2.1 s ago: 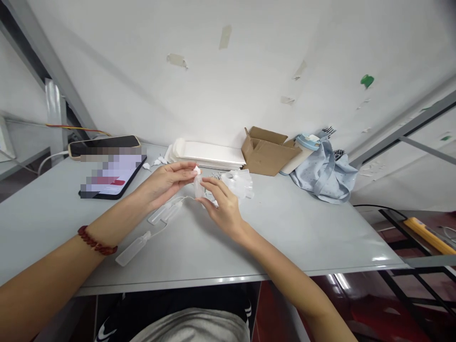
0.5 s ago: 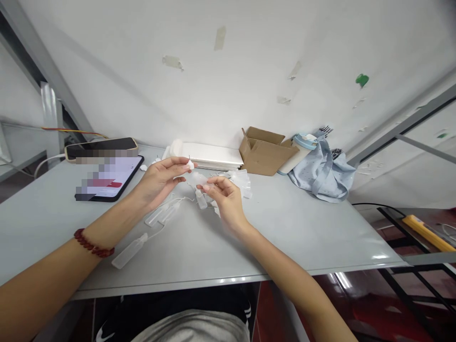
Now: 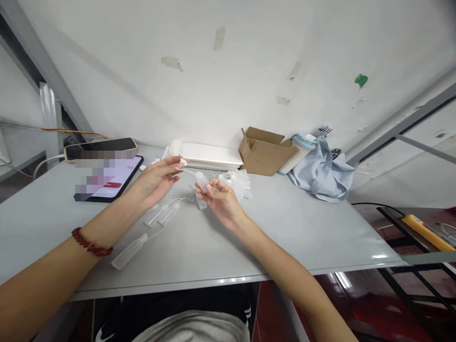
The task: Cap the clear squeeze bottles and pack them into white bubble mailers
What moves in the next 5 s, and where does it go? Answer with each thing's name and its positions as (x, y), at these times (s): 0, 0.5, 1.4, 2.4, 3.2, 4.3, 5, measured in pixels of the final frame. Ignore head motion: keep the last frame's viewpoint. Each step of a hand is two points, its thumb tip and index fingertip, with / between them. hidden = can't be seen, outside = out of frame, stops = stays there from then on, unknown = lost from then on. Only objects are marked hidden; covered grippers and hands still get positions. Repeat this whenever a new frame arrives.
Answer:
small white bottle cap: (183, 162) (196, 172) (195, 171) (194, 175) (199, 182) (198, 185) (199, 185)
left hand: (186, 164)/(182, 159) (198, 175)/(196, 169) (197, 174)/(194, 170) (197, 175)/(195, 170) (202, 184)/(202, 178) (204, 186)/(203, 189) (202, 182)/(198, 192)
right hand: (203, 185)/(210, 185) (202, 185)/(209, 186) (204, 181)/(204, 190) (204, 181)/(205, 190) (193, 192)/(201, 188) (204, 185)/(207, 185) (201, 188)/(198, 186)

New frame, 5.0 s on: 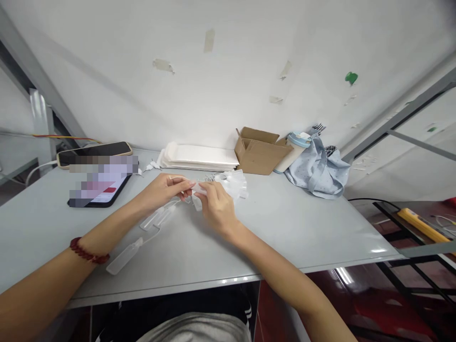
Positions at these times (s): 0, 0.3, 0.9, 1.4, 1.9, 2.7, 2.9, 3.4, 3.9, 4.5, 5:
clear squeeze bottle: (201, 190) (203, 192) (205, 190) (208, 194) (211, 186) (204, 190) (203, 191) (203, 191) (203, 191) (203, 191) hidden
clear squeeze bottle: (123, 257) (123, 257) (123, 257) (123, 257) (123, 257) (123, 257) (123, 257) (123, 257) (122, 258) (164, 221) (195, 193)
small white bottle cap: (194, 187) (196, 189) (196, 188) (199, 193) (201, 181) hidden hidden hidden hidden hidden hidden
small white bottle cap: hidden hidden hidden hidden hidden (147, 179) (150, 181) (152, 182) (153, 183) (172, 175) (189, 182)
left hand: (197, 183)/(193, 194) (198, 186)/(190, 201) (198, 184)/(194, 197) (200, 193)/(191, 204) (175, 176)/(178, 176) (142, 180)/(148, 177) (147, 183)/(151, 181) (151, 184)/(153, 184) (151, 184)/(153, 185) (175, 175)/(171, 177) (193, 180)/(197, 188)
right hand: (196, 190)/(194, 188) (198, 189)/(200, 193) (198, 188)/(199, 189) (200, 181)/(211, 192) (205, 182)/(209, 183) (191, 203)/(188, 198) (157, 248)/(149, 234) (115, 307)/(102, 273) (107, 328)/(114, 280) (165, 242)/(150, 246) (194, 201)/(183, 204)

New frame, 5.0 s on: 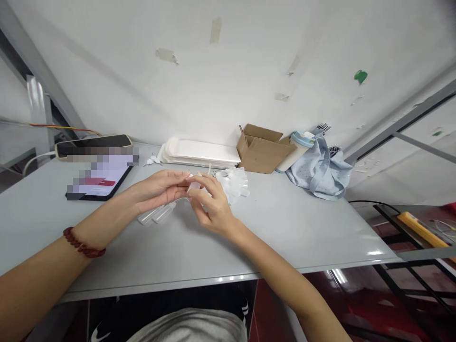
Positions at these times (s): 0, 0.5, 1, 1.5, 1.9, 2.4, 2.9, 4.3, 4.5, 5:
clear squeeze bottle: (196, 189) (198, 187) (206, 185) (212, 176) (211, 179) (211, 180) (211, 179) (207, 184) stops
small white bottle cap: (190, 178) (191, 178) (191, 176) (183, 183) (197, 179) (191, 177) (175, 163) (195, 184) (196, 183) (198, 181)
left hand: (195, 176)/(198, 184) (196, 175)/(198, 183) (199, 177)/(199, 184) (193, 179)/(193, 180) (199, 181)/(196, 188) (193, 179)/(189, 179) (185, 161)/(184, 170) (198, 180)/(189, 196) (200, 184)/(197, 189) (201, 180)/(193, 194)
right hand: (194, 198)/(184, 200) (189, 197)/(185, 199) (197, 190)/(195, 190) (213, 172)/(219, 173) (205, 176)/(206, 174) (205, 176)/(203, 175) (208, 173)/(207, 176) (200, 180)/(200, 186) (202, 174)/(208, 190) (204, 175)/(205, 185)

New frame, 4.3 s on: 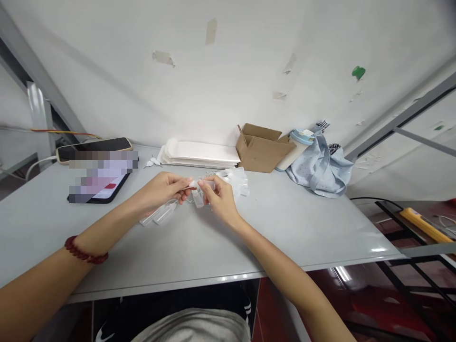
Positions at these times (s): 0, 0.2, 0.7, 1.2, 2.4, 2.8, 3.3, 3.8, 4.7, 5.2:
clear squeeze bottle: (164, 215) (164, 215) (164, 215) (164, 215) (164, 215) (164, 215) (164, 215) (164, 215) (184, 198) (198, 183)
left hand: (197, 180)/(189, 196) (199, 184)/(197, 190) (200, 181)/(192, 195) (198, 181)/(195, 191) (202, 187)/(193, 200) (174, 167)/(175, 170) (152, 174)/(160, 169) (153, 173)/(158, 172) (176, 175)/(173, 171) (181, 174)/(182, 178)
right hand: (199, 180)/(200, 186) (201, 174)/(208, 190) (202, 175)/(204, 185) (201, 176)/(202, 187) (204, 173)/(214, 190) (208, 174)/(207, 186) (202, 190)/(196, 187) (169, 230)/(158, 222) (172, 216)/(177, 209) (195, 189)/(196, 189)

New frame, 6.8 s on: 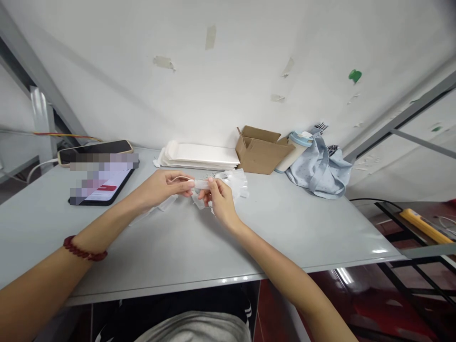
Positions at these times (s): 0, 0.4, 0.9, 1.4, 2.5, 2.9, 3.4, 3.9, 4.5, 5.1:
clear squeeze bottle: (202, 184) (202, 185) (203, 186) (203, 186) (203, 185) (212, 184) hidden hidden hidden hidden
clear squeeze bottle: (167, 203) (167, 203) (167, 203) (167, 203) (167, 203) (167, 203) (167, 201) (173, 201) (177, 206) (191, 191)
small white bottle cap: hidden hidden hidden hidden hidden hidden hidden hidden (157, 174) (168, 159)
left hand: (197, 185)/(193, 186) (197, 187)/(194, 182) (194, 181)/(192, 188) (195, 181)/(192, 191) (175, 167)/(176, 172) (152, 175)/(163, 167) (152, 166)/(157, 162) (152, 171)/(159, 164) (156, 178)/(162, 173) (169, 162)/(169, 157)
right hand: (208, 175)/(206, 188) (209, 175)/(206, 189) (198, 184)/(199, 190) (201, 183)/(200, 190) (198, 184)/(200, 191) (207, 185)/(212, 181) (156, 234)/(154, 208) (161, 228)/(160, 210) (184, 210)/(175, 208) (189, 196)/(186, 187)

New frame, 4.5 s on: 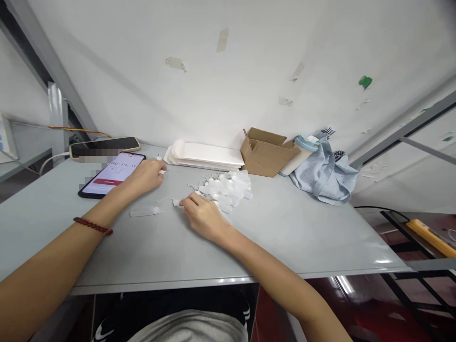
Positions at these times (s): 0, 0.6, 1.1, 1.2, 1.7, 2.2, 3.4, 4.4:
clear squeeze bottle: (182, 203) (196, 190) (202, 184) (204, 184) (206, 187) (202, 187) (206, 185) (209, 187)
small white bottle cap: (162, 171) (176, 157) (192, 175) (193, 176) (196, 180) (194, 179) (196, 183) (199, 185)
left hand: (162, 175)/(167, 171) (177, 160)/(176, 155) (195, 174)/(191, 173) (195, 175)/(191, 174) (197, 180)/(193, 177) (197, 177)/(195, 176) (199, 185)/(201, 184) (201, 184)/(198, 190)
right hand: (187, 208)/(179, 206) (193, 194)/(191, 185) (198, 190)/(198, 182) (199, 190)/(198, 182) (200, 191)/(199, 183) (193, 189)/(195, 190) (203, 188)/(198, 181) (201, 183)/(201, 196)

